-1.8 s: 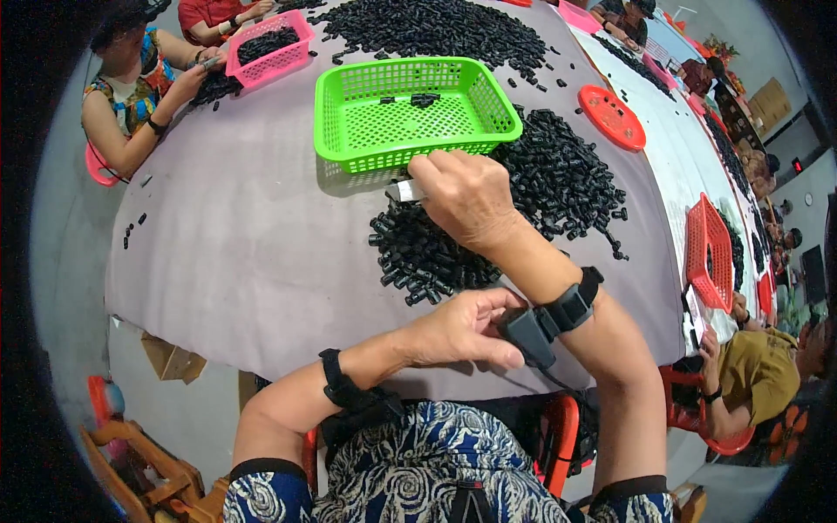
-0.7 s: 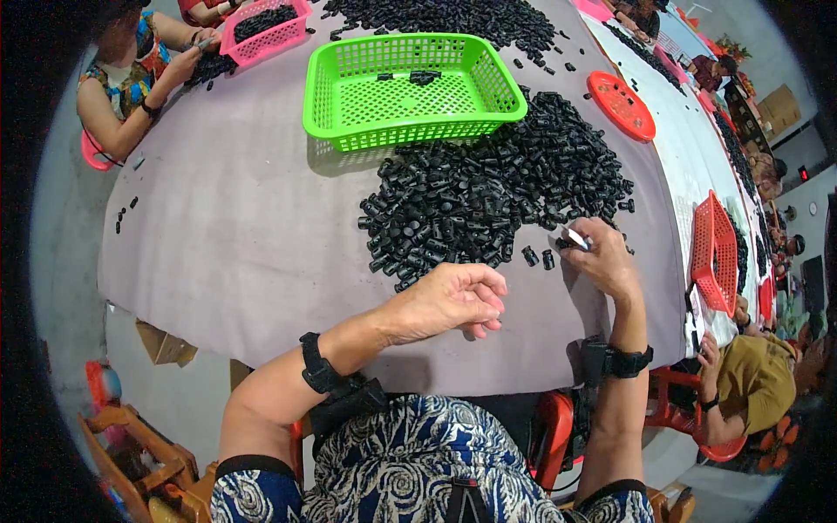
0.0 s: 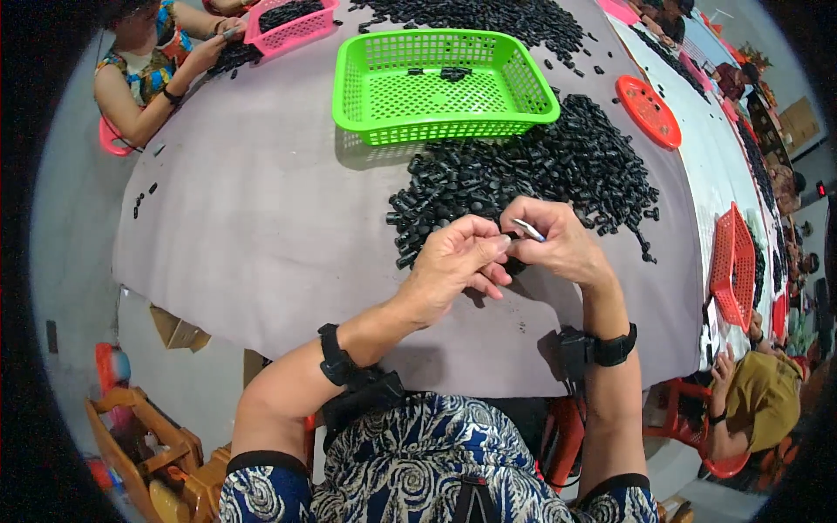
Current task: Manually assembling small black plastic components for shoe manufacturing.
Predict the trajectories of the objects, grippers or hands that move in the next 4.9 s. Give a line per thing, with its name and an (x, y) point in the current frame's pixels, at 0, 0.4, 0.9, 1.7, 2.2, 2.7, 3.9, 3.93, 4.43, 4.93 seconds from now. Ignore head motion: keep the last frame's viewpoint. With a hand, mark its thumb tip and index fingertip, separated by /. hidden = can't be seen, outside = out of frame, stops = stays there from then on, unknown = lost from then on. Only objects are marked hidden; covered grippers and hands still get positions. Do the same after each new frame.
small utility knife with white wrap: (530, 230) (531, 232) (536, 221) (542, 220) (547, 215) (540, 225) (504, 229) (503, 229) (525, 209) (501, 231)
small black plastic part: (511, 237) (500, 233) (500, 228) (501, 231) (505, 232) (502, 231) (484, 223) stops
left hand: (499, 239)/(502, 238) (490, 230)/(500, 240) (486, 228)/(497, 243) (487, 229)/(501, 250) (484, 228)/(497, 231) (489, 233)/(502, 230) (472, 218)/(481, 215) stops
right hand: (513, 247)/(515, 237) (499, 245)/(502, 231) (504, 230)/(497, 224) (510, 228)/(499, 225) (517, 221)/(506, 224) (506, 230)/(498, 224) (503, 234)/(503, 227) (503, 233)/(502, 227) (527, 213)/(521, 218) (501, 235)/(502, 230)

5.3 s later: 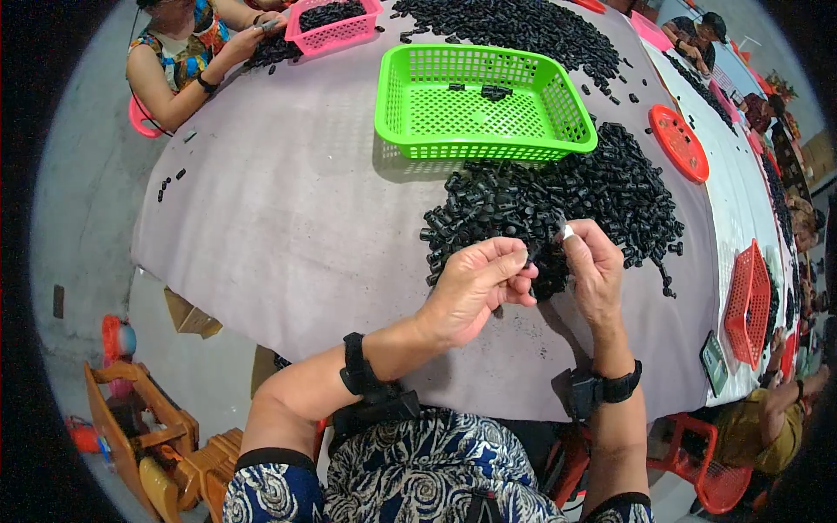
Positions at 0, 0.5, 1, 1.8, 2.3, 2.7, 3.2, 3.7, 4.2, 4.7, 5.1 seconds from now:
small utility knife with white wrap: (566, 230) (561, 251) (641, 142) (605, 268) (557, 257) (565, 246) (566, 247) (570, 241) (567, 244) (576, 238) (544, 247)
small black plastic part: hidden hidden (595, 295) (589, 266) (532, 255) (532, 254) (530, 255) (531, 254) (533, 253) (533, 251) (522, 241)
left hand: (516, 249)/(526, 249) (521, 251)/(535, 254) (520, 249)/(531, 259) (530, 261)/(536, 264) (521, 249)/(525, 249) (519, 252)/(522, 247) (515, 247)/(520, 248) (517, 249)/(526, 251) (518, 250)/(527, 253) (519, 250)/(529, 253) (507, 238)/(521, 240)
right hand: (563, 238)/(560, 238) (533, 258)/(537, 245) (612, 150)/(621, 139) (589, 278)/(592, 269) (529, 268)/(529, 250) (533, 256)/(529, 244) (532, 256)/(528, 244) (539, 249)/(530, 244) (537, 252)/(528, 245) (545, 245)/(532, 238) (545, 253)/(541, 243)

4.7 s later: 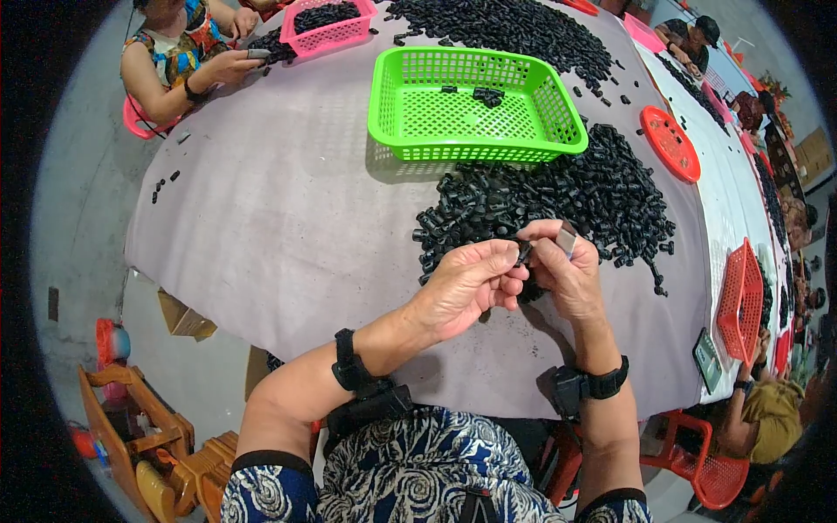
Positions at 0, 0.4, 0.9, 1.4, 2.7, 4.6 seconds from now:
small utility knife with white wrap: (566, 238) (535, 246) (528, 254) (552, 230) (554, 236) (582, 280)
left hand: (509, 250)/(520, 253) (498, 238)/(511, 240) (500, 238)/(509, 243) (504, 243)/(516, 249) (502, 243)/(514, 246) (526, 283)/(528, 253)
right hand: (536, 245)/(522, 238) (535, 253)/(531, 243) (528, 260)/(528, 249) (548, 237)/(545, 237) (539, 245)/(540, 235) (578, 295)/(583, 287)

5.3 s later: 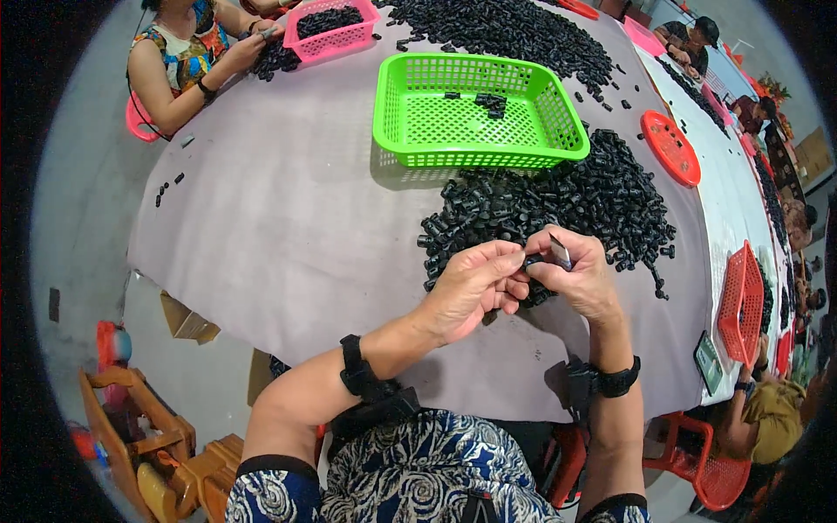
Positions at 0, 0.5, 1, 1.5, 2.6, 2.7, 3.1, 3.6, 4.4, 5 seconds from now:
small utility knife with white wrap: (560, 252) (559, 251) (559, 251) (565, 246) (565, 245) (559, 248) (599, 160) (585, 258) (578, 269) (562, 239)
small black plastic part: (531, 261) (528, 262) (524, 263) (528, 266) (525, 258) (526, 259) (517, 206) (501, 138) stops
small black plastic part: hidden hidden hidden hidden hidden hidden hidden hidden (558, 276) (527, 256)
right hand: (531, 268)/(531, 258) (525, 264)/(526, 255) (528, 258)/(522, 254) (536, 250)/(528, 256) (533, 253)/(526, 249) (532, 255)/(527, 251) (564, 172)/(564, 169) (560, 265)/(569, 258) (566, 277)/(567, 267) (535, 251)/(532, 247)

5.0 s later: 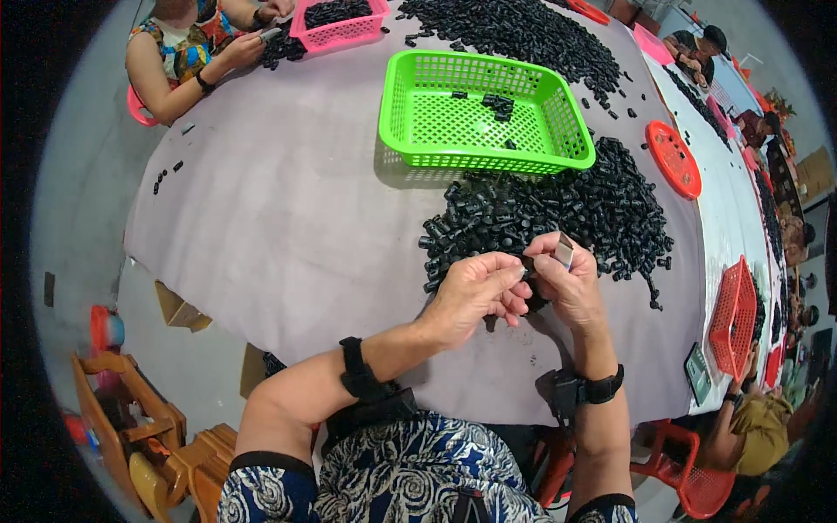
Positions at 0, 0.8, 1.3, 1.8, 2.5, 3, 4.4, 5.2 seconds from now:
small utility knife with white wrap: (564, 251) (563, 257) (557, 265) (564, 263) (568, 262) (566, 265) (554, 279) (562, 273)
small black plastic part: (528, 265) (526, 270) (523, 277) (528, 281) (528, 276) (526, 272) (462, 114) (462, 114)
left hand: (518, 268)/(525, 274) (515, 268)/(525, 275) (516, 274)/(527, 280) (518, 271)/(527, 282) (521, 282)/(526, 276) (516, 269)/(528, 279) (492, 246)/(508, 259) (504, 258)/(511, 262)
right hand: (536, 261)/(534, 257) (535, 259)/(528, 262) (527, 265)/(524, 266) (532, 268)/(525, 265) (535, 263)/(533, 268) (534, 266)/(527, 260) (535, 287)/(542, 277) (530, 282)/(538, 278)

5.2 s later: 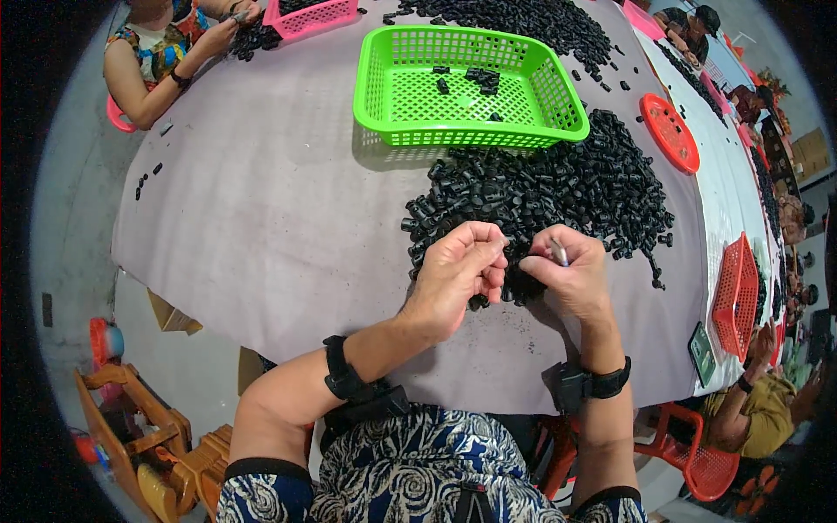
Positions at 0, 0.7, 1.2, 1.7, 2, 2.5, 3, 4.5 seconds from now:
small utility knife with white wrap: (558, 252) (556, 250) (569, 241) (565, 245) (562, 246) (557, 250) (563, 247) (526, 255)
small black plastic part: (526, 258) (524, 252) (525, 260) (523, 258) (525, 258) (522, 251) (520, 255) (512, 245)
left hand: (495, 238)/(502, 242) (510, 254)/(519, 253) (510, 253)/(519, 256) (508, 253)/(519, 256) (516, 262)/(521, 256) (507, 252)/(520, 254) (508, 250)/(523, 259) (498, 239)/(510, 247)
right hand: (524, 263)/(533, 258) (521, 261)/(521, 246) (536, 247)/(526, 242) (531, 249)/(522, 246) (533, 246)/(524, 249) (520, 257)/(518, 243) (530, 250)/(522, 243) (523, 262)/(523, 245)

